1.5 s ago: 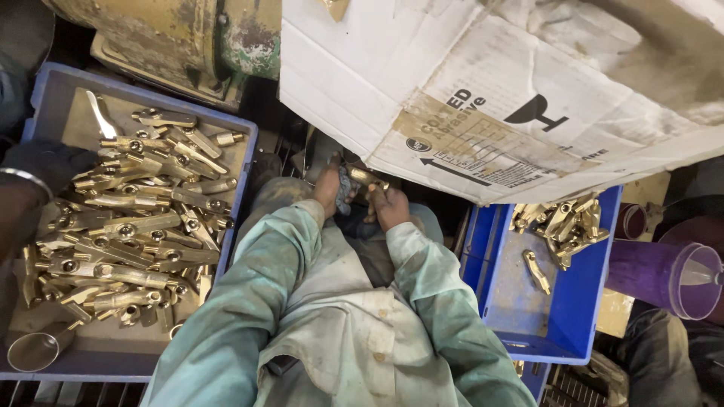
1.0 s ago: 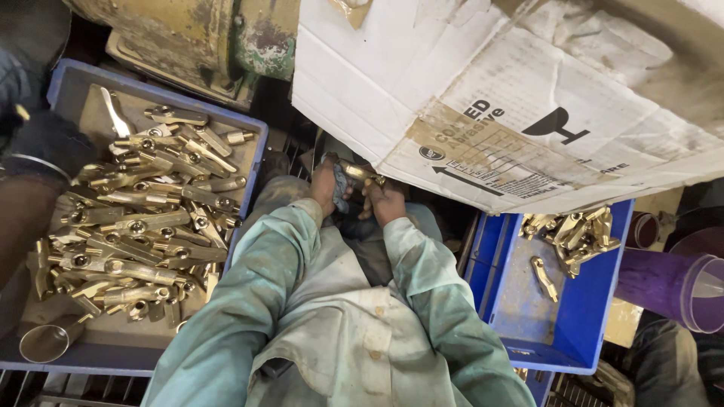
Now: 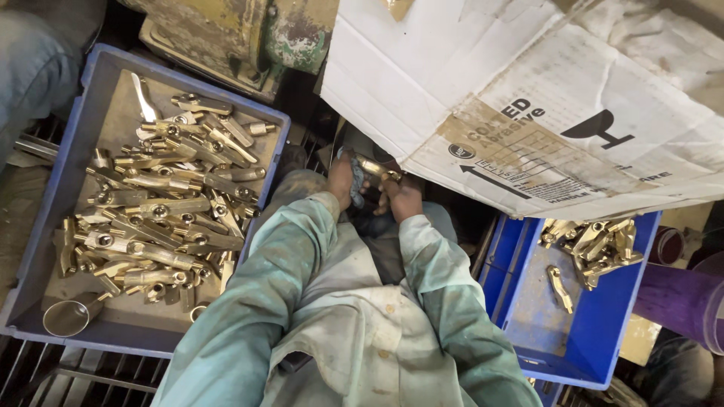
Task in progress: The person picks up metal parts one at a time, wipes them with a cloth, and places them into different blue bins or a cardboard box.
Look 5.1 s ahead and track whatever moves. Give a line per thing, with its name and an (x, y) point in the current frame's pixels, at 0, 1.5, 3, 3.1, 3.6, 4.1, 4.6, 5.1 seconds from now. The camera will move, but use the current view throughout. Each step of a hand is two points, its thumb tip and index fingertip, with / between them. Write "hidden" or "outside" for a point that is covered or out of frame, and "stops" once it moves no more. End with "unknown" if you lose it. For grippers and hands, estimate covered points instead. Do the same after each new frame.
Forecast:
blue-grey cloth: (356, 181) (374, 256) (368, 187) (367, 187) (354, 182) (354, 181) (372, 188) (378, 191)
brass tap body: (376, 168) (452, 310) (396, 181) (394, 180) (380, 171) (378, 170) (397, 180) (411, 191)
left hand: (347, 150)/(362, 162) (374, 252)/(395, 225) (364, 152)/(378, 172) (363, 153)/(377, 171) (349, 150)/(361, 164) (346, 151)/(362, 164) (367, 152)/(380, 169) (372, 153)/(391, 178)
right hand: (385, 179)/(382, 184) (449, 294)/(452, 260) (398, 188)/(394, 199) (396, 187)/(391, 197) (382, 178)/(378, 190) (383, 177)/(381, 186) (399, 186)/(395, 195) (411, 195)/(407, 205)

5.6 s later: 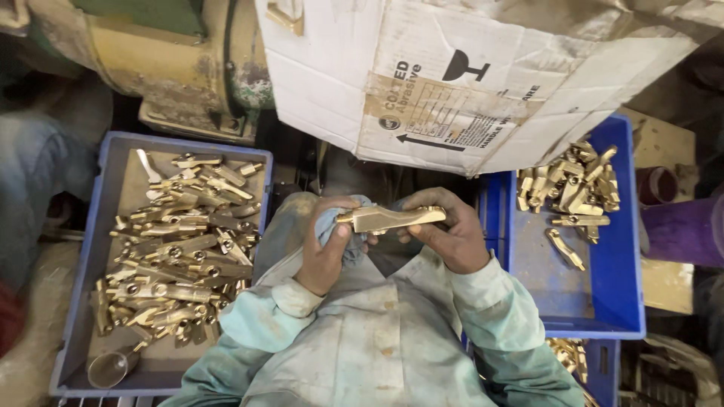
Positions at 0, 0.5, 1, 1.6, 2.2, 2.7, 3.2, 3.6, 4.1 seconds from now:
blue-grey cloth: (339, 230) (287, 217) (180, 233) (291, 205) (291, 212) (370, 215) (356, 208) (357, 200) (353, 202)
brass tap body: (393, 218) (331, 216) hidden hidden hidden hidden (209, 211) stops
brass tap body: (566, 250) (566, 250) (566, 250) hidden hidden (437, 205) (384, 203) (378, 188) (371, 188)
left hand: (348, 224)/(355, 204) (289, 211)/(298, 203) (188, 222)/(199, 221) (303, 213)/(294, 193) (303, 224)/(296, 199) (367, 198)/(381, 193) (351, 179)/(366, 189) (344, 170)/(362, 187) (344, 176)/(356, 185)
right hand: (411, 226)/(409, 205) (416, 244)/(410, 228) (563, 254)/(559, 253) (538, 228)/(544, 219) (528, 204)/(537, 200) (448, 218)/(452, 204) (398, 223)/(397, 230) (384, 195)/(386, 207) (377, 195)/(375, 206)

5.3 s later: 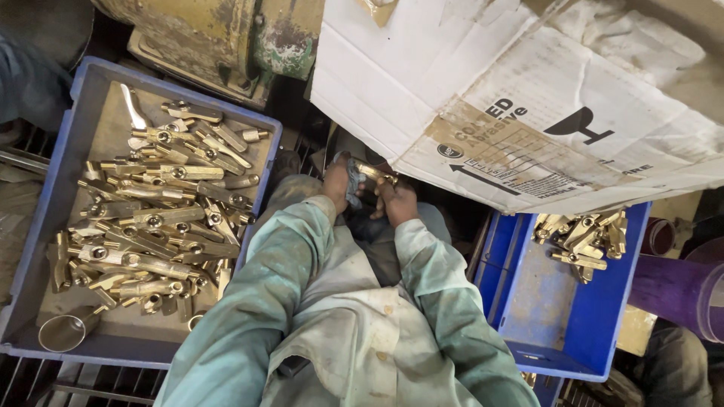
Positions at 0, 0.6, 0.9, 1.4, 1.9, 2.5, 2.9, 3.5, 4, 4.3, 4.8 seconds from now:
blue-grey cloth: (353, 184) (367, 190) (371, 198) (386, 227) (364, 195) (358, 188) (349, 184) (346, 182) (356, 186) (363, 191) (364, 191)
brass tap body: (374, 173) (390, 181) (401, 192) (433, 257) (396, 194) (382, 178) (372, 173) (366, 170) (379, 176) (387, 179) (389, 182)
left hand: (345, 152)/(356, 165) (356, 153)/(373, 171) (361, 156)/(378, 170) (400, 221)/(405, 209) (361, 158)/(375, 181) (352, 153)/(366, 170) (342, 153)/(355, 167) (336, 155)/(349, 167) (349, 156)/(362, 170) (356, 154)/(372, 171) (352, 154)/(375, 171)
right hand: (380, 180)/(378, 192) (395, 188)/(390, 199) (406, 205)/(405, 211) (461, 244)/(433, 267) (400, 203)/(397, 213) (385, 186)/(382, 198) (376, 182)/(373, 191) (371, 178)/(371, 186) (383, 183)/(380, 190) (389, 185)/(385, 198) (391, 189)/(387, 201)

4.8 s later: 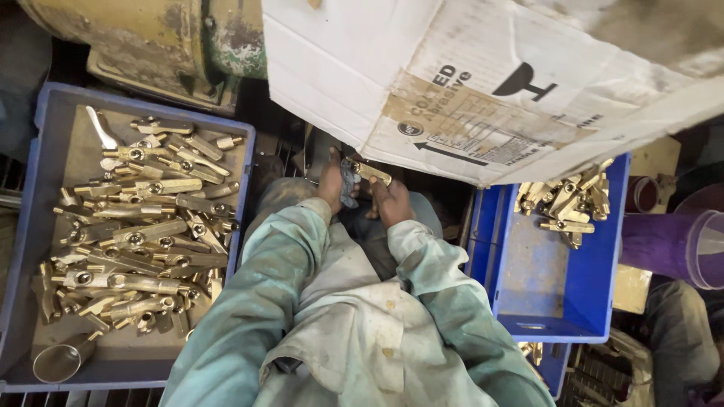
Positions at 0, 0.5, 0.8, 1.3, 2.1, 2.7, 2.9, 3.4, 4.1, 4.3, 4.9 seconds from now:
blue-grey cloth: (348, 184) (364, 218) (371, 244) (185, 204) (241, 191) (286, 195) (276, 203) (308, 184) (337, 206) (339, 207) (358, 194)
brass tap body: (370, 172) (408, 205) (413, 230) (202, 166) (146, 189) stops
brass tap body: hidden hidden hidden hidden hidden hidden hidden (511, 223) (376, 216) (378, 214) (394, 200)
left hand: (331, 149)/(358, 163) (361, 194)/(371, 186) (369, 231)/(378, 211) (164, 181)/(177, 190) (260, 192)/(247, 175) (295, 203)/(289, 186) (289, 222)/(278, 187) (321, 189)/(315, 170) (340, 174)/(352, 175) (348, 180)/(351, 184) (357, 171)/(371, 180)
right hand: (373, 178)/(371, 191) (425, 221)/(423, 208) (437, 245)/(435, 223) (457, 228)/(452, 221) (528, 169)/(547, 165) (537, 163)/(548, 166) (574, 188)/(581, 191) (541, 233)/(533, 221) (402, 257)/(401, 245) (398, 251)/(398, 242) (405, 225)/(408, 228)

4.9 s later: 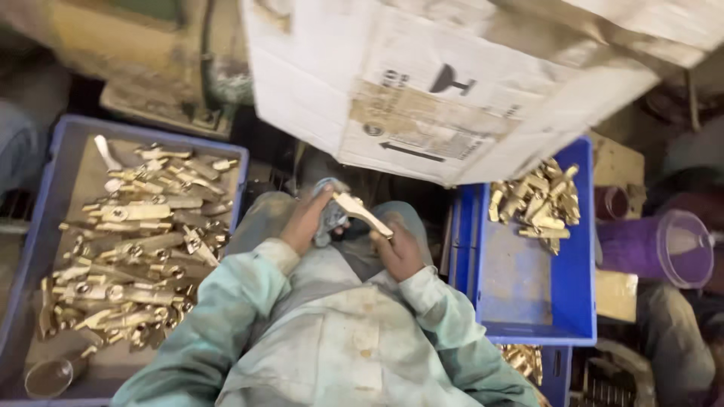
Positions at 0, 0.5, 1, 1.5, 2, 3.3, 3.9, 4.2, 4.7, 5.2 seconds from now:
blue-grey cloth: (328, 210) (325, 205) (325, 200) (319, 199) (315, 198) (336, 203) (322, 214) (321, 207) (331, 202) (324, 198)
brass tap body: (362, 214) (349, 194) (345, 188) (336, 185) (331, 184) (354, 188) (370, 224) (359, 211) (354, 190) (344, 185)
left hand: (325, 189)/(340, 197) (315, 172)/(334, 191) (315, 172)/(331, 184) (308, 174)/(321, 182) (301, 177)/(317, 183) (320, 170)/(343, 184) (330, 212)/(341, 194) (324, 182)/(337, 191) (319, 171)/(339, 187) (313, 170)/(330, 181)
right hand: (374, 236)/(378, 239) (354, 204)/(356, 214) (350, 193)/(350, 205) (342, 191)/(341, 197) (338, 191)/(337, 192) (356, 194)/(355, 205) (402, 236)/(388, 235) (389, 216)/(373, 238) (357, 197)/(358, 209) (350, 192)/(346, 198)

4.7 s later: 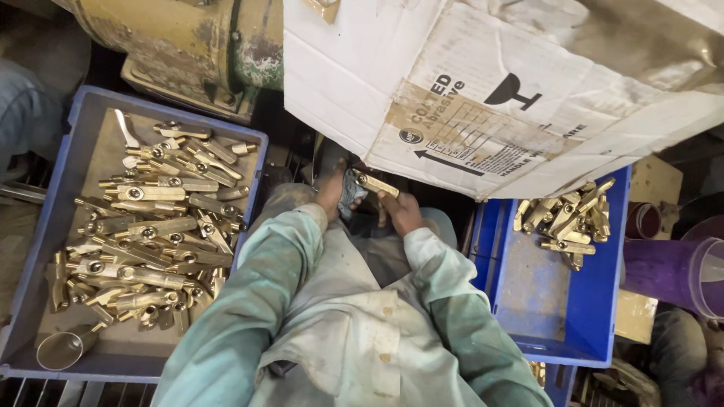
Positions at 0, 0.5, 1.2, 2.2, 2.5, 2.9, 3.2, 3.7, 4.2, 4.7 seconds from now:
blue-grey cloth: (351, 193) (344, 188) (337, 186) (352, 192) (354, 190) (361, 209) (352, 228) (216, 210) (138, 226) (293, 202)
brass tap body: (377, 184) (365, 174) (354, 169) (372, 178) (374, 178) (415, 204) (421, 224) (249, 185) (217, 217) (217, 217)
left hand: (343, 160)/(361, 179) (336, 157)/(352, 171) (325, 160)/(339, 169) (341, 158)/(359, 174) (340, 157)/(361, 175) (360, 192)/(366, 184) (353, 216)/(359, 198) (211, 189)/(210, 181) (138, 211)/(128, 198) (301, 215)/(295, 184)
right hand: (380, 193)/(379, 204) (371, 185)/(367, 190) (359, 179)/(359, 182) (376, 186)/(373, 198) (378, 186)/(375, 199) (421, 215)/(418, 205) (421, 228)/(416, 205) (464, 236)/(459, 227) (529, 229)/(529, 228) (510, 191)/(510, 192)

